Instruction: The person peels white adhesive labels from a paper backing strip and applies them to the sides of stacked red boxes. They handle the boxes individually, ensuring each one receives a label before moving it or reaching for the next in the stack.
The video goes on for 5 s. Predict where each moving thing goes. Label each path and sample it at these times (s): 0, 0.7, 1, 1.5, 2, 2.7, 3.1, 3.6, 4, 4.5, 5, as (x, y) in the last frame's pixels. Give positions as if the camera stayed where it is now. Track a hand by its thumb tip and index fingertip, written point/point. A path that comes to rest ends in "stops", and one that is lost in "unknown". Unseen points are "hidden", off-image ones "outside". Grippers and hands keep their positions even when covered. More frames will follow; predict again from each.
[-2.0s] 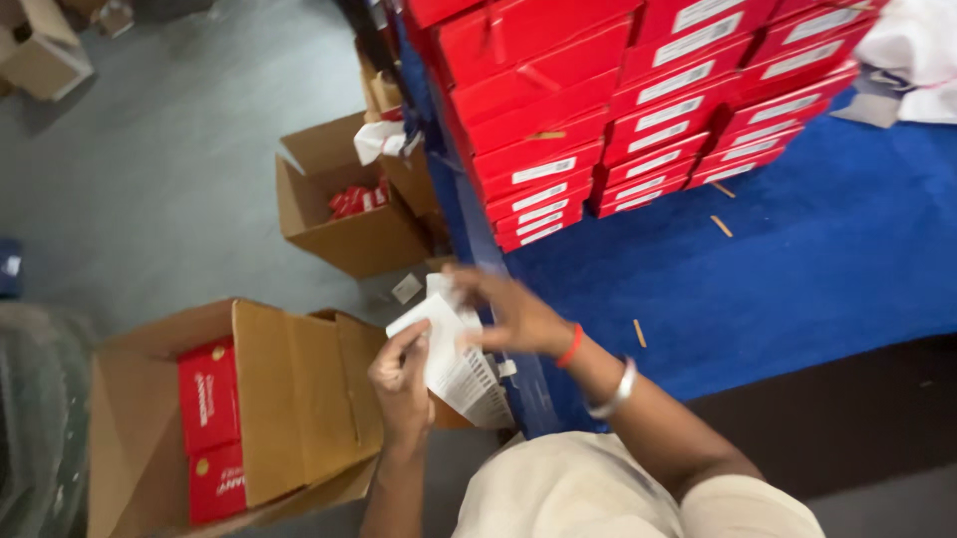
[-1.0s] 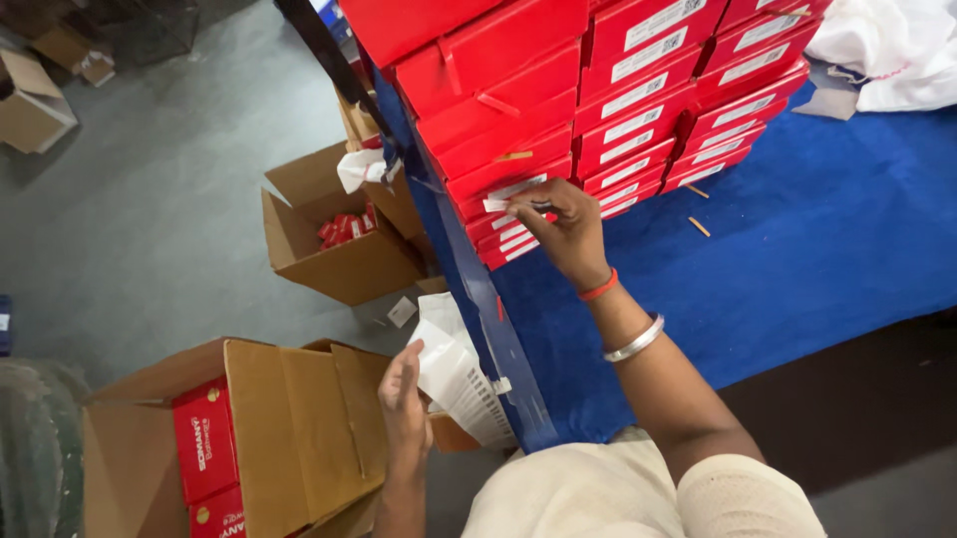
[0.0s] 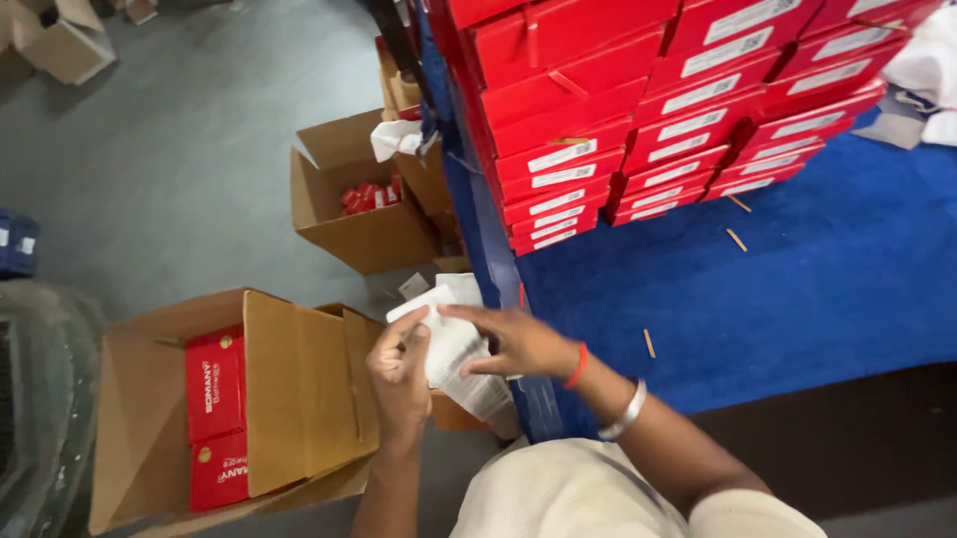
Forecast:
white label backing strip: (453, 350) (477, 360) (473, 370) (471, 368) (470, 372) (473, 373) (467, 359) (475, 368) (471, 370) (478, 366) (480, 371)
white QR code label: hidden (477, 363) (504, 304) (574, 134) (589, 121) stops
white QR code label: hidden hidden hidden hidden hidden hidden (513, 292) (595, 142) (461, 259) (398, 248) (591, 129)
left hand: (422, 331)/(423, 314) (437, 338)/(471, 330) (418, 337)/(441, 316) (419, 339)/(434, 322) (427, 349)/(430, 327) (420, 353)/(459, 342) (404, 332)/(428, 310) (424, 347)/(443, 329) (426, 351)/(440, 335) (443, 353)/(456, 338) (448, 352)/(457, 340)
right hand: (465, 370)/(447, 304) (488, 360)/(487, 343) (511, 305)/(522, 297) (559, 147)/(570, 136) (526, 157)/(530, 147) (488, 366)/(477, 346) (530, 287)/(531, 282) (600, 137)/(612, 132) (482, 251)/(484, 251) (424, 214)/(422, 212) (564, 136)/(583, 131)

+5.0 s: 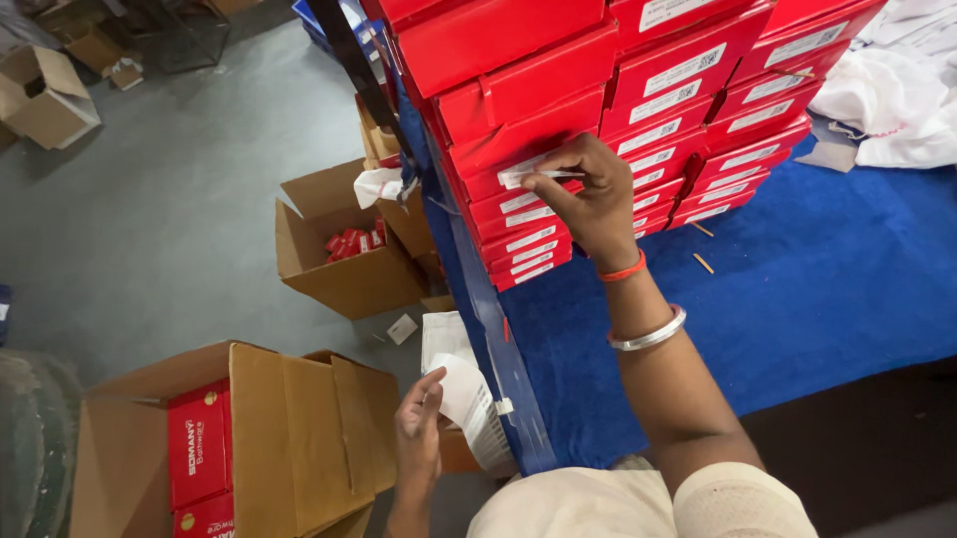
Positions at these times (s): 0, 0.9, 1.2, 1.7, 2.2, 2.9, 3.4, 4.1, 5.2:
white label backing strip: (468, 403) (465, 401) (450, 390) (455, 375) (463, 400) (462, 406) (429, 371) (447, 378) (459, 385)
white QR code label: (535, 178) (529, 138) stops
white QR code label: hidden hidden hidden hidden (580, 139) (524, 83) stops
white QR code label: hidden hidden hidden hidden hidden hidden hidden (529, 186) outside
left hand: (435, 386)/(445, 374) (441, 389)/(433, 367) (413, 374)/(419, 357) (398, 365)/(421, 343) (406, 380)/(422, 360) (414, 388)/(425, 369) (403, 366)/(414, 348) (394, 356)/(411, 336) (409, 361)/(423, 344)
right hand: (525, 181)/(542, 175) (458, 221)/(453, 209) (463, 415)/(441, 344) (478, 386)/(476, 375) (579, 129)/(590, 129) (617, 47)/(661, 58) (455, 408)/(430, 349) (549, 186)/(568, 154) (527, 8)/(530, 17)

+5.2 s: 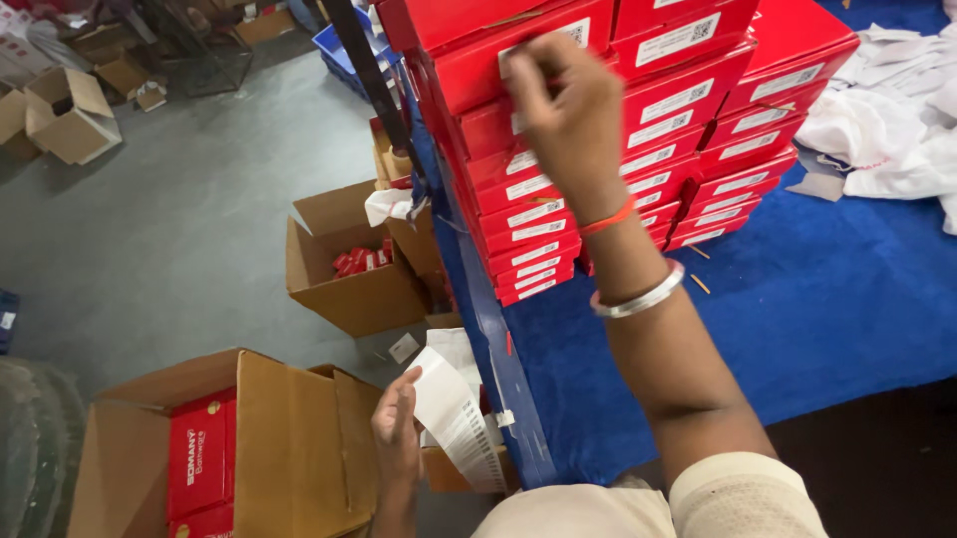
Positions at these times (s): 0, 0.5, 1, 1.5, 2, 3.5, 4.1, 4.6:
white label backing strip: (453, 414) (448, 399) (464, 397) (472, 399) (462, 400) (472, 410) (465, 407) (547, 454)
white QR code label: (544, 46) (519, 61) stops
white QR code label: hidden hidden hidden hidden (449, 395) outside outside hidden
left hand: (405, 387)/(418, 371) (433, 393)/(410, 361) (421, 366)/(445, 352) (432, 381)/(466, 364) (419, 377)/(457, 359) (427, 382)/(446, 365) (461, 395)/(471, 380) (548, 461)/(526, 410)
right hand: (538, 63)/(540, 71) (496, 217)/(487, 202) (478, 390)/(469, 352) (485, 391)/(476, 347) (483, 396)/(479, 386) outside (632, 7)/outside (553, 469)/(549, 454)

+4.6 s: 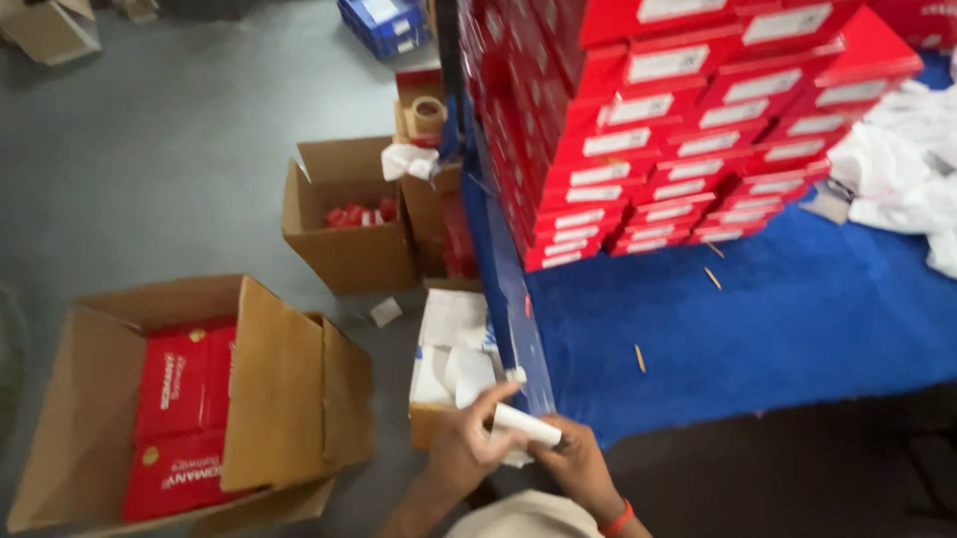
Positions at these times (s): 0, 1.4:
white label backing strip: (523, 427) (598, 391)
right hand: (524, 443)/(522, 430) outside/(720, 504)

